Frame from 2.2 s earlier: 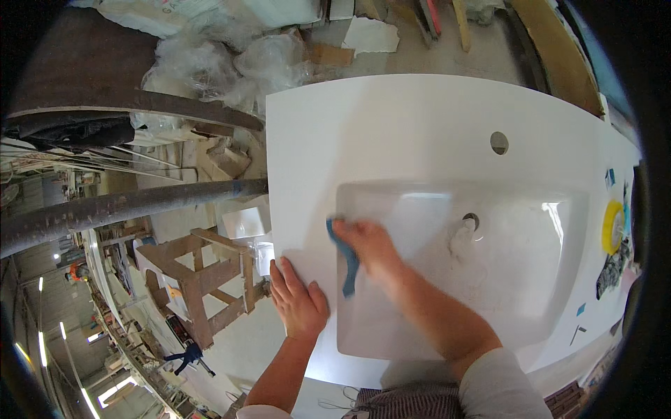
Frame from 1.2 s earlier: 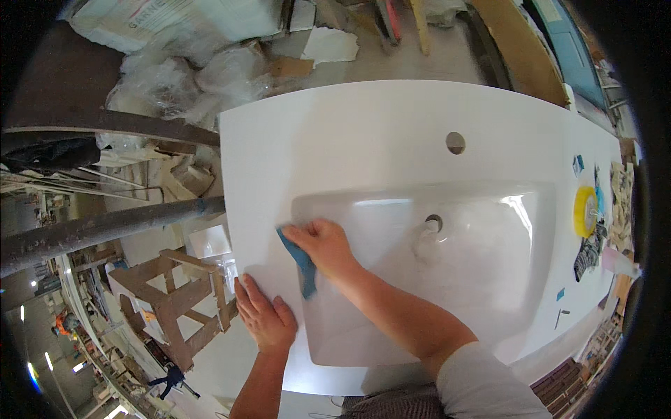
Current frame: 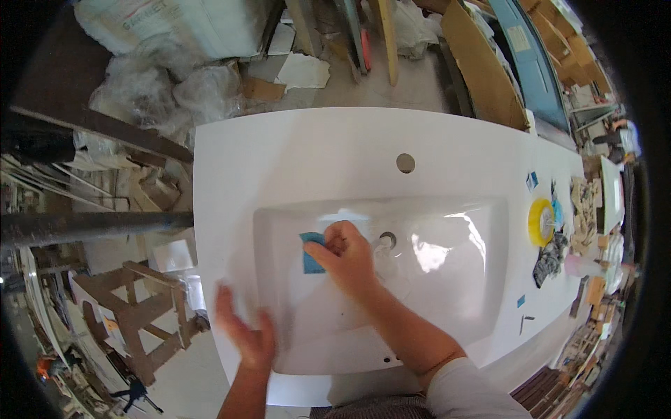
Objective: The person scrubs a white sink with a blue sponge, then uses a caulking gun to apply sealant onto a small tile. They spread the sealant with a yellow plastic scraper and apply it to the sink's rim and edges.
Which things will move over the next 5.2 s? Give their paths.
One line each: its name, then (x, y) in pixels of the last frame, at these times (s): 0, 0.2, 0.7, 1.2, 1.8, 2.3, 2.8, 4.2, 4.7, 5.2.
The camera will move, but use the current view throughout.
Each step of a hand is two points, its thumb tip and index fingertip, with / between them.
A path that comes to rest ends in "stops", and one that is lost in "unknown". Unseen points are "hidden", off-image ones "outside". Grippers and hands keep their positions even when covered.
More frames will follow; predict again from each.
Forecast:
blue sandpaper strip: (312, 253) (355, 259) (432, 137) (445, 216) (439, 188) (416, 208) (397, 183) (339, 188) (345, 222) (329, 195)
left hand: (262, 308)/(222, 289) (368, 273)/(359, 263) (414, 220)/(417, 226) (445, 236)/(439, 231) (433, 212)/(437, 218) (407, 217)/(413, 227) (395, 209)/(401, 219) (340, 211)/(349, 222) (348, 237)/(357, 248) (329, 216)/(338, 227)
right hand: (308, 241)/(319, 242) (352, 242)/(362, 237) (442, 111)/(451, 112) (447, 202)/(450, 192) (436, 162)/(445, 157) (418, 183)/(431, 178) (390, 152)/(404, 149) (330, 161)/(348, 152) (340, 211)/(352, 197) (337, 180)/(350, 167)

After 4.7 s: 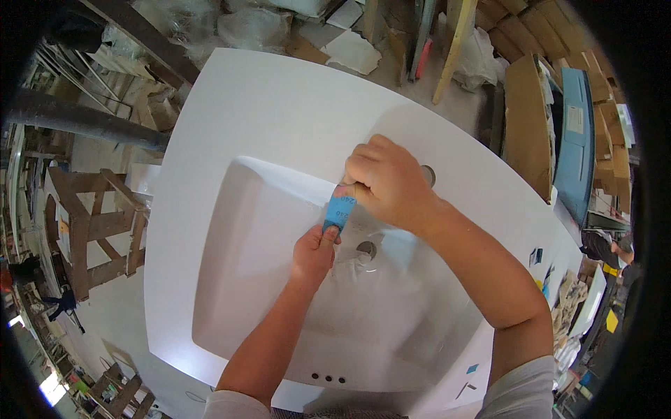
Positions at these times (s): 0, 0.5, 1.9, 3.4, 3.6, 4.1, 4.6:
blue sandpaper strip: (339, 209) (333, 171) (394, 308) (364, 296) stops
light blue face mask used as a wipe: (545, 290) (545, 290) (545, 290) (556, 306) (510, 320) (352, 331) (494, 240)
left hand: (334, 227)/(339, 242) (324, 195)/(327, 212) (376, 328)/(362, 331) (282, 317)/(279, 313) (333, 341)/(338, 316) (348, 337)/(351, 322) (166, 262)/(146, 239)
right hand: (339, 194)/(360, 185) (351, 159)/(372, 152) (425, 308)/(432, 303) (555, 311)/(557, 305) (506, 334)/(517, 319) (369, 344)/(377, 326) (481, 256)/(498, 241)

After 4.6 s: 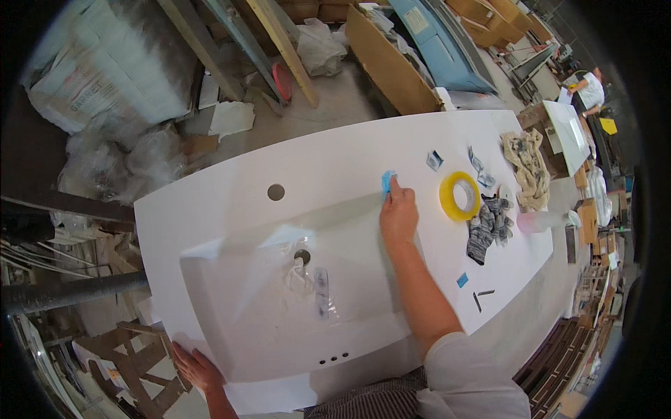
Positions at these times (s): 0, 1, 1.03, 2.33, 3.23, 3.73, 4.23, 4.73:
light blue face mask used as a wipe: (388, 182) (221, 230) (215, 231) (192, 267) (198, 346) (293, 382) (427, 309) (425, 309)
left hand: (192, 351)/(172, 343) (208, 352)/(180, 344) (208, 353)/(181, 344) (210, 354)/(182, 345) (181, 369)/(174, 359) (185, 379)/(182, 369) (214, 354)/(214, 341) (273, 337)/(274, 328)
right hand: (392, 200)/(395, 179) (241, 242)/(229, 221) (237, 244)/(224, 223) (213, 269)/(203, 253) (228, 339)/(209, 338) (318, 360)/(310, 375) (445, 296)/(432, 301) (435, 309)/(429, 306)

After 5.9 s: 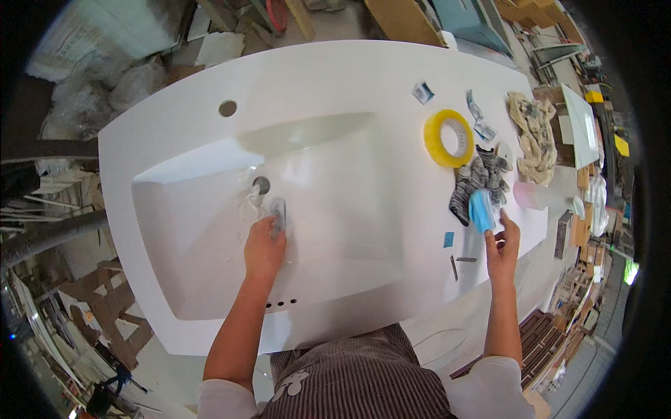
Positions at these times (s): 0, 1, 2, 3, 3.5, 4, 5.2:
blue sandpaper strip: (278, 220) (270, 256) hidden hidden hidden hidden hidden
left hand: (282, 232)/(275, 224) (299, 387)/(307, 371) (319, 373)/(322, 369) (320, 367)/(325, 364) (320, 368)/(325, 365) (329, 366)/(334, 364) (316, 369)/(322, 367)
right hand: (487, 235)/(492, 220) (338, 365)/(329, 350) outside outside outside outside outside

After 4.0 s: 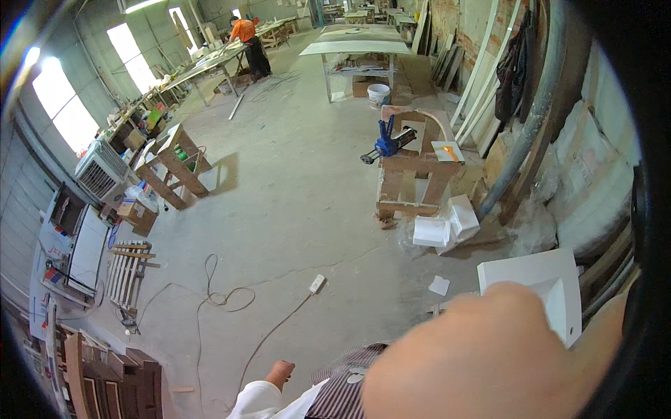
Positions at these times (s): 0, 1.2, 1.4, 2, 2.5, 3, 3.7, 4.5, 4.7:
blue and black caulking gun: (389, 146) (389, 146) (389, 146) (389, 146) (389, 146) (389, 146) (389, 146) (391, 134) (392, 128)
left hand: (293, 367)/(291, 370) (300, 356)/(299, 360) (298, 358)/(297, 363) (300, 357)/(297, 361) (288, 353)/(285, 354) (295, 351)/(293, 354) (332, 298)/(332, 305) (359, 148)/(387, 159) (369, 141)/(390, 147)
right hand: (445, 372)/(438, 366) (434, 349)/(426, 341) (450, 351)/(444, 343) (425, 369)/(421, 358) (529, 329)/(537, 331) (478, 343)/(484, 343) (444, 288)/(441, 286) (444, 177)/(446, 176) (445, 174)/(451, 172)

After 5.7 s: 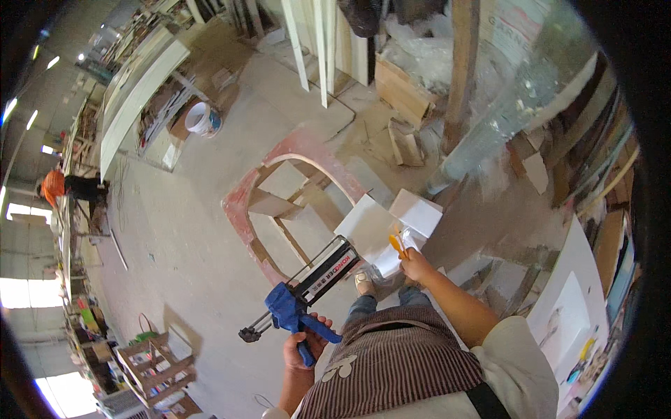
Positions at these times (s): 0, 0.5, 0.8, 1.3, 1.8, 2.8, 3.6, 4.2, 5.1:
blue and black caulking gun: (302, 293) (334, 277) (340, 275) (332, 279) (300, 304) (347, 281) (349, 279) (348, 275) (344, 272)
yellow plastic scraper: (397, 245) (428, 269) (440, 264) (434, 261) (409, 227) (433, 277) (431, 269) (402, 244) (389, 244)
left hand: (302, 336)/(314, 315) (306, 321)/(318, 301) (307, 319)/(319, 300) (304, 326)/(316, 304) (292, 345)/(302, 324) (311, 315)/(320, 303) (302, 314)/(316, 301) stops
right hand: (399, 258)/(400, 258) (425, 278)/(419, 291) (424, 282)/(423, 292) (421, 277)/(418, 281) (401, 237)/(404, 244) (425, 287)/(423, 296) (425, 284)/(424, 287) (402, 262)/(405, 263) (395, 261)/(397, 262)

